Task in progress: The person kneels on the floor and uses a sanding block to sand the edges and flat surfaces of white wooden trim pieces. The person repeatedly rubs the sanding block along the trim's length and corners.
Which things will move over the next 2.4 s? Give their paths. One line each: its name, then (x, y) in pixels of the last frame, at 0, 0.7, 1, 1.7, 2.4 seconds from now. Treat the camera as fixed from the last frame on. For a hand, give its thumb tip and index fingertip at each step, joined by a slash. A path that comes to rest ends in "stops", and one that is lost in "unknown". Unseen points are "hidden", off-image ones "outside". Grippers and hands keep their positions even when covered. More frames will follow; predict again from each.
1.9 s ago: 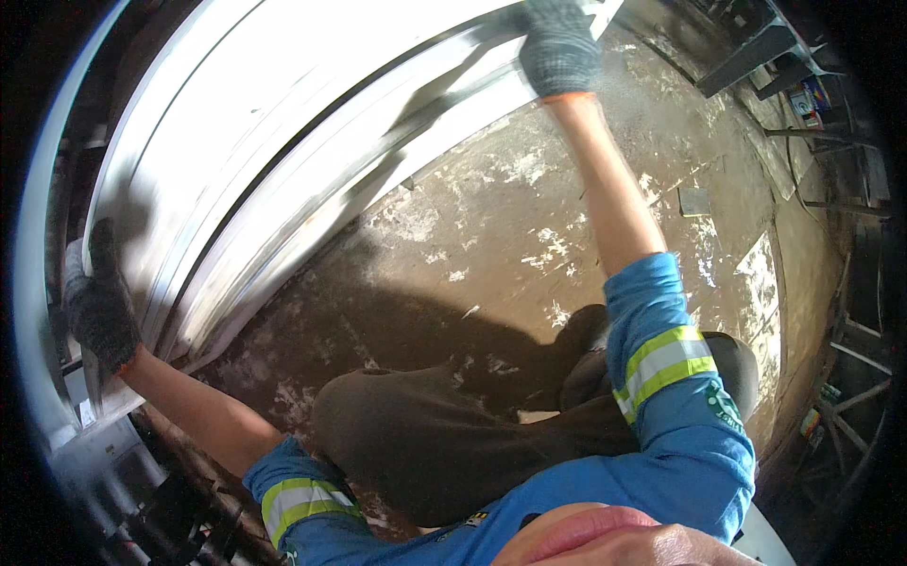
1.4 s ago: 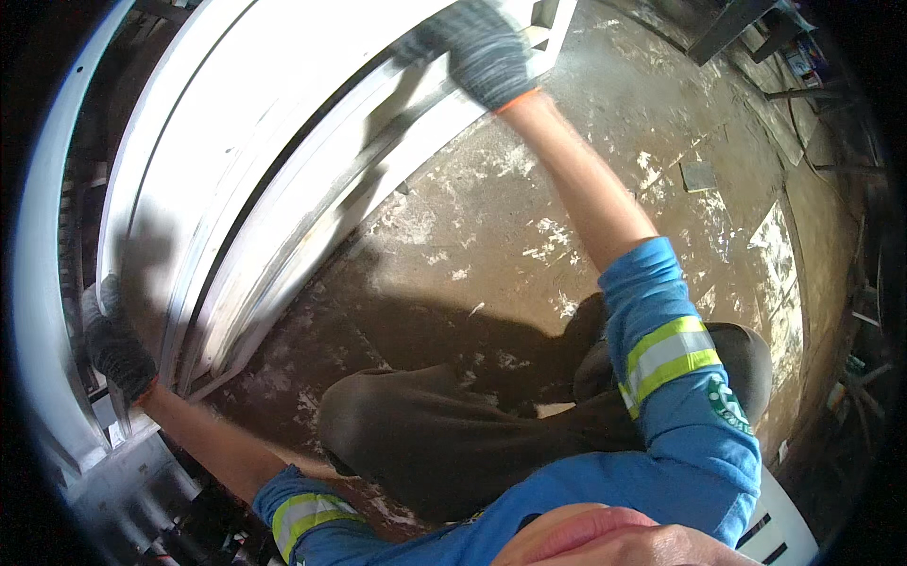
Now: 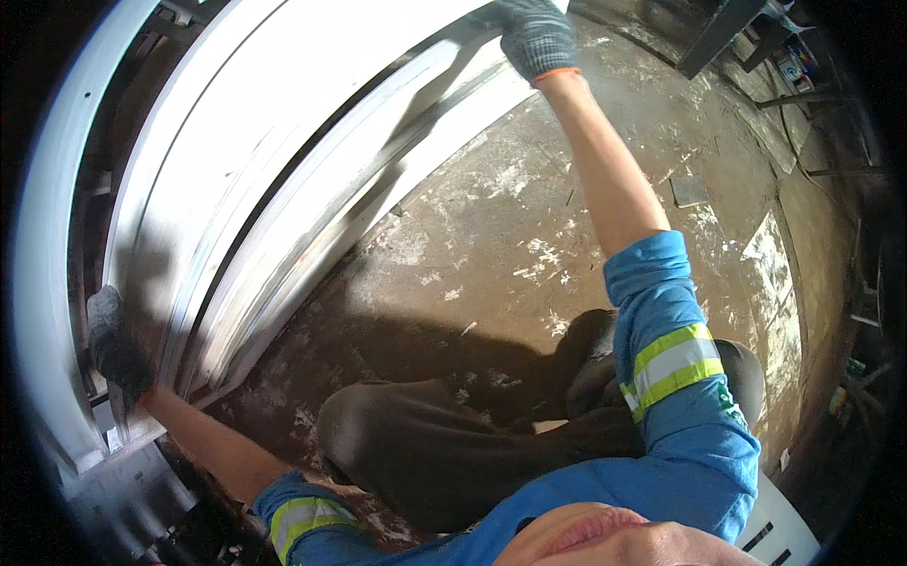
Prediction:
dark gray sanding block: (492, 17) (498, 16) (296, 194) (245, 266) (222, 312)
left hand: (112, 317)/(105, 293) (114, 298)/(105, 278) (110, 296)/(103, 270) (108, 292)/(98, 267) (112, 255)/(105, 239)
right hand: (502, 17)/(484, 8) (517, 22)/(493, 5) (317, 207)/(305, 177) (248, 284)/(243, 244) (230, 309)/(219, 275)

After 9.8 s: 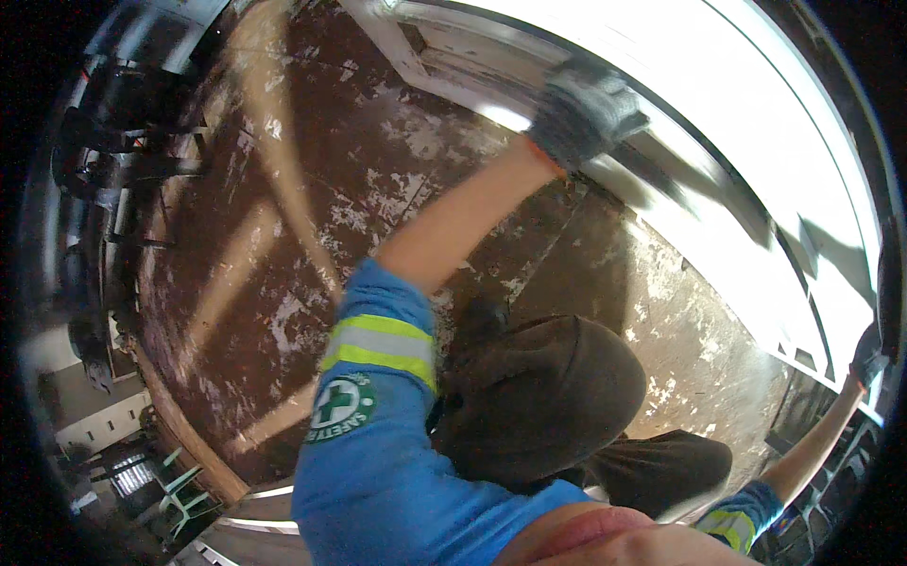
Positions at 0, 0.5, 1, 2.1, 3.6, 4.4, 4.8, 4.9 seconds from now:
dark gray sanding block: (602, 98) (563, 69) (547, 57) (547, 63) (609, 86) (626, 106) (388, 238) (417, 235)
left hand: (618, 103)/(614, 91) (581, 74)/(581, 61) (570, 73)/(568, 58) (545, 68)/(550, 54) (611, 104)/(635, 85) (626, 149)/(639, 118) (399, 234)/(399, 220) (408, 239)/(410, 225)

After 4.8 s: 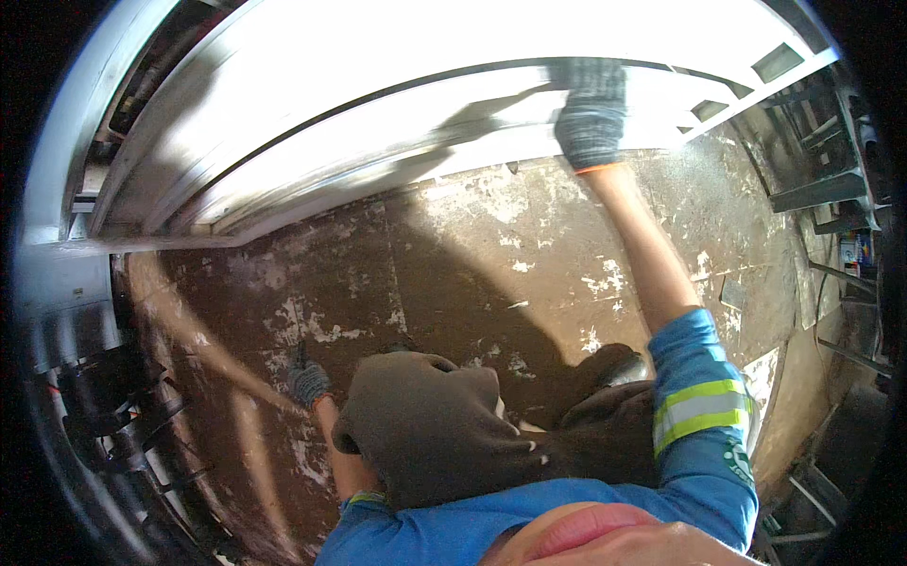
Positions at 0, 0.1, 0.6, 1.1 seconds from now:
dark gray sanding block: (299, 355) (317, 337) (329, 330) (335, 324)
left hand: (302, 347)/(298, 338) (312, 345)/(308, 335) (336, 334)/(331, 324) (334, 324)/(335, 311)
right hand: (559, 100)/(569, 52) (402, 128)/(399, 80) (412, 132)/(416, 77) (196, 269)/(191, 252)

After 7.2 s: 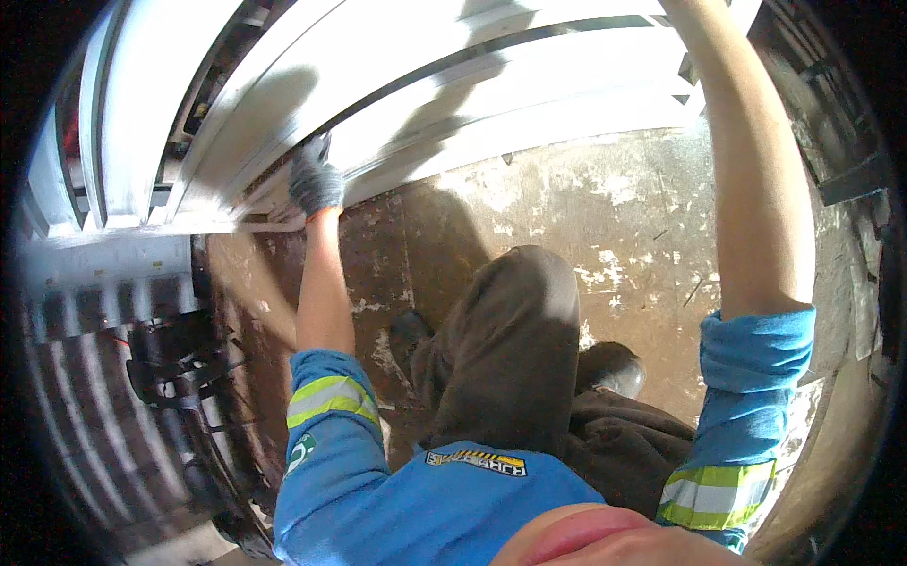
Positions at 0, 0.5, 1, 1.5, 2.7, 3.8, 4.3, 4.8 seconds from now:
dark gray sanding block: (320, 147) (540, 61) (417, 94) (334, 141) (541, 53) (567, 58) (350, 132) (283, 183)
left hand: (338, 140)/(334, 135) (541, 74)/(552, 62) (440, 106)/(439, 84) (342, 145)/(335, 131) (572, 56)/(567, 46) (563, 76)/(561, 70) (376, 133)/(368, 104) (297, 181)/(290, 162)

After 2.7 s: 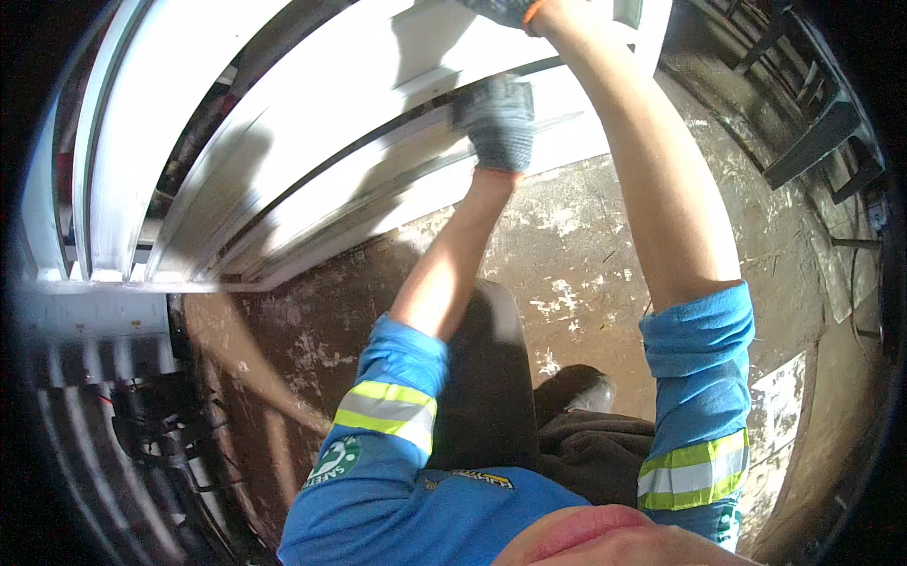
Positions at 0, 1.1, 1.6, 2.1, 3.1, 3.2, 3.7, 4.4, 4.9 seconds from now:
dark gray sanding block: (486, 100) (510, 101) (322, 187) (263, 235) (301, 303) (267, 309) (356, 206) (478, 118) (502, 114)
left hand: (514, 100)/(509, 91) (508, 119)/(506, 113) (345, 186)/(337, 160) (276, 233)/(269, 215) (298, 305)/(296, 294) (271, 309)/(266, 298) (350, 212)/(344, 193) (433, 109)/(447, 100) (291, 32)/(295, 25)

